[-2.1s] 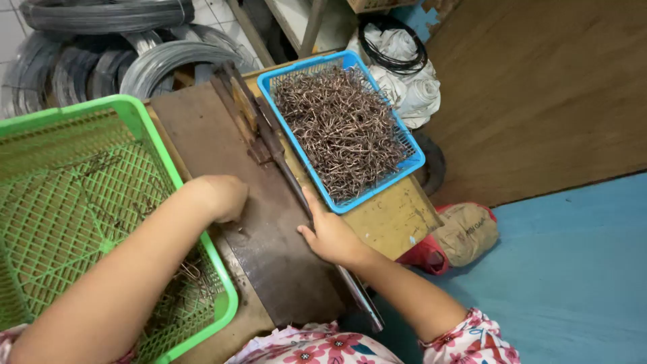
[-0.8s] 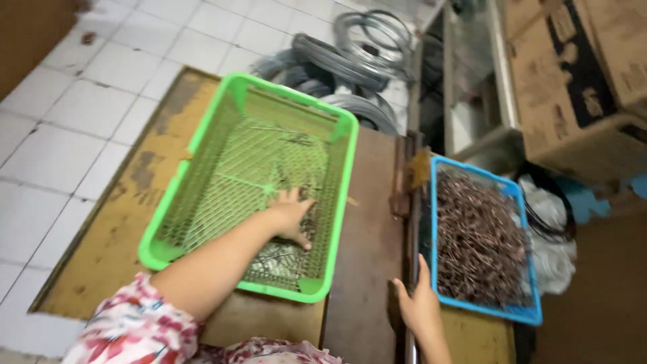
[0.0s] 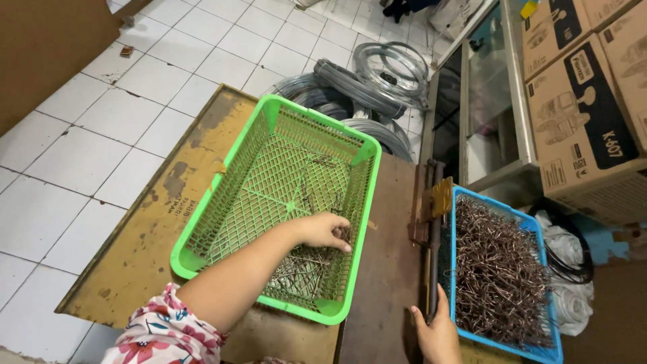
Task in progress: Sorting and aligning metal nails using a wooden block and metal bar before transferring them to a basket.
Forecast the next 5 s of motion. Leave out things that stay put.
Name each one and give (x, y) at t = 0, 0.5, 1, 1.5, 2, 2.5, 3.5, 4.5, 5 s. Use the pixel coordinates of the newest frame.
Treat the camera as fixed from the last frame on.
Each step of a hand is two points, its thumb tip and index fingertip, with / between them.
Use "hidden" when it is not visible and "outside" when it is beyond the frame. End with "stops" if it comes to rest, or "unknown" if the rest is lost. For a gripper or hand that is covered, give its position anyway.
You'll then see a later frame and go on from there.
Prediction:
long metal lever bar: (433, 281) (433, 281) (431, 281) (426, 285) (436, 287) (430, 282) (448, 291) (445, 284) (439, 285)
small bunch of metal nails: hidden hidden (340, 222) (352, 223) (338, 214) (340, 210) (401, 205) (418, 208) (422, 209)
left hand: (349, 251)/(347, 236) (346, 235)/(348, 237) (345, 237)/(352, 216) (357, 236)/(352, 226) (329, 249)/(349, 214) (345, 215)/(343, 222) (391, 203)/(396, 207) (412, 208)/(418, 206) (426, 207)/(438, 192)
right hand: (416, 312)/(441, 288) (416, 310)/(440, 287) (417, 310)/(439, 288) (417, 311)/(436, 295) (423, 316)/(443, 291) (419, 312)/(438, 288) (434, 313)/(454, 280) (434, 308)/(453, 281) (428, 307)/(447, 283)

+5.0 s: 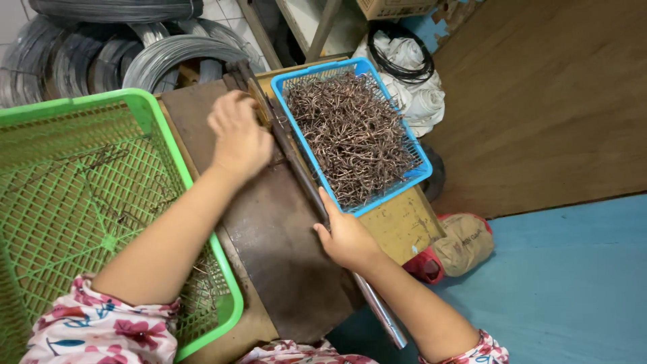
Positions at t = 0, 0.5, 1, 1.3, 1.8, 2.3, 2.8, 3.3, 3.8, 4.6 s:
small bunch of metal nails: (260, 132) (262, 133) (262, 133) (262, 133) (262, 133) (261, 131) (261, 130) (270, 160) hidden hidden
left hand: (257, 130)/(257, 105) (352, 176)/(347, 144) (354, 182)/(353, 146) (356, 183)/(355, 146) (356, 180)/(352, 143) (307, 168)/(294, 144) (252, 130)/(254, 126) (262, 161)/(260, 157) (317, 124)/(312, 76) (215, 265)/(171, 221)
right hand: (318, 230)/(323, 192) (315, 230)/(329, 209) (315, 229)/(328, 213) (317, 226)/(328, 216) (320, 226)/(330, 217) (318, 225)/(327, 214) (321, 230)/(325, 194) (327, 228)/(330, 184) (314, 238)/(324, 196) (315, 237)/(320, 201)

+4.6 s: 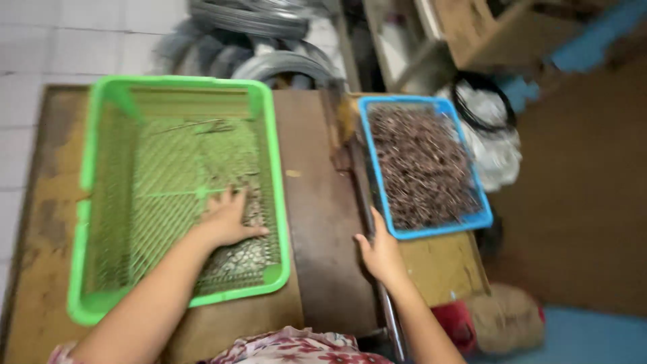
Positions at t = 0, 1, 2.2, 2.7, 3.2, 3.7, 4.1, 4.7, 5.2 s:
long metal lever bar: (368, 216) (367, 208) (371, 209) (385, 208) (388, 204) (388, 204) (381, 208) (377, 210) (376, 215)
small bunch of metal nails: hidden (211, 165) hidden (324, 140) (332, 136) (336, 139) (342, 138) (346, 137) (350, 136)
left hand: (267, 234)/(244, 187) (215, 173)/(212, 174) (206, 171)/(207, 174) (310, 143)/(310, 145) (317, 140)/(320, 139) (324, 141)/(326, 138) (336, 139)/(340, 135) (339, 132)/(344, 109) (418, 202)/(422, 173)
right hand: (359, 237)/(372, 207) (359, 232)/(372, 208) (363, 234)/(378, 205) (377, 234)/(388, 197) (379, 231)/(391, 193) (380, 232)/(392, 194) (375, 234)/(387, 197) (369, 233)/(383, 205) (367, 230)/(383, 230)

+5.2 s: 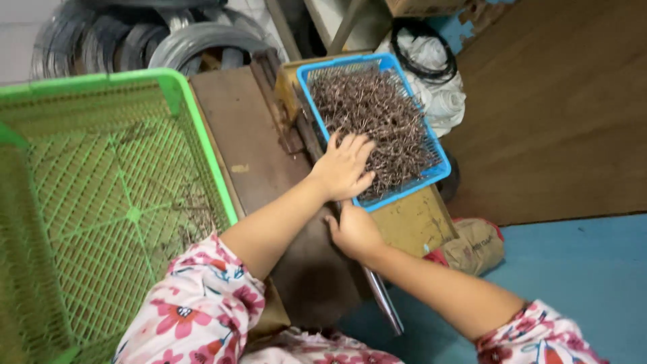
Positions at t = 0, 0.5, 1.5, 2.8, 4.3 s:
long metal lever bar: (333, 199) (337, 204) (327, 198) (333, 202) (322, 191)
small bunch of metal nails: (282, 119) (282, 119) (276, 120) (292, 177) hidden
left hand: (373, 176)/(371, 144) (374, 185)/(382, 147) (270, 125)/(261, 110) (288, 183)/(282, 182) (210, 223)/(195, 204)
right hand: (326, 218)/(343, 213) (328, 216)/(340, 217) (326, 219)/(335, 206) (335, 231)/(335, 185) (328, 230)/(328, 185)

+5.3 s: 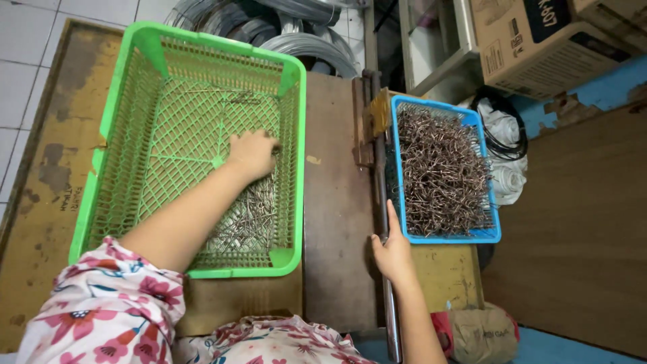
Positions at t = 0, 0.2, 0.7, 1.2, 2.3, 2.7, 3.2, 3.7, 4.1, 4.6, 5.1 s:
long metal lever bar: (382, 205) (384, 206) (386, 205) (385, 212) (410, 206) (410, 206) (411, 203) (403, 206) (400, 205) (394, 206) (396, 220)
small bunch of metal nails: (275, 148) (277, 146) (264, 137) (266, 156) (344, 139) (364, 133) (365, 126) (369, 133) (369, 132) (373, 128) (373, 128)
left hand: (272, 159)/(277, 147) (272, 148)/(275, 149) (256, 139)/(270, 129) (266, 163)/(262, 155) (340, 143)/(341, 139) (362, 143)/(360, 132) (357, 134)/(363, 126) (363, 136)/(366, 131) (364, 135)/(368, 129) (416, 170)/(422, 158) (441, 212)/(439, 183)
right hand: (373, 240)/(389, 203) (376, 241)/(391, 203) (377, 240)/(395, 201) (376, 240)/(393, 202) (403, 234)/(412, 192) (404, 233)/(411, 191) (405, 232)/(414, 193) (396, 234)/(406, 197) (395, 232)/(406, 194) (388, 231)/(397, 205) (378, 234)/(397, 214)

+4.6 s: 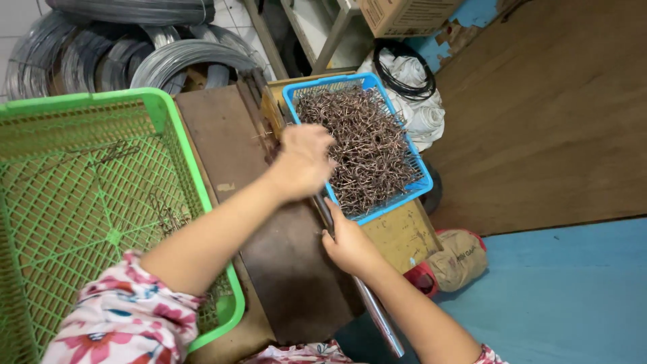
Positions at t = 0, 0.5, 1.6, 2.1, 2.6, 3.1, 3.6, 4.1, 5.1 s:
long metal lever bar: (322, 207) (329, 220) (323, 215) (323, 214) (323, 210) (325, 211) (338, 207) (322, 214) (325, 205)
small bunch of metal nails: (265, 134) (265, 134) (265, 134) (265, 134) (265, 134) (271, 134) (280, 172) hidden hidden
left hand: (330, 162)/(331, 148) (370, 194)/(360, 163) (366, 198)/(367, 164) (363, 196)/(363, 161) (264, 135)/(254, 115) (261, 139)/(261, 133) (263, 171)/(264, 171) (331, 133)/(309, 58) (208, 249)/(191, 218)
right hand: (325, 236)/(326, 203) (315, 245)/(329, 212) (321, 233)/(328, 223) (320, 232)/(326, 219) (323, 240)/(330, 201) (327, 246)/(331, 202) (338, 238)/(346, 188) (325, 243)/(330, 208) (326, 237)/(331, 206)

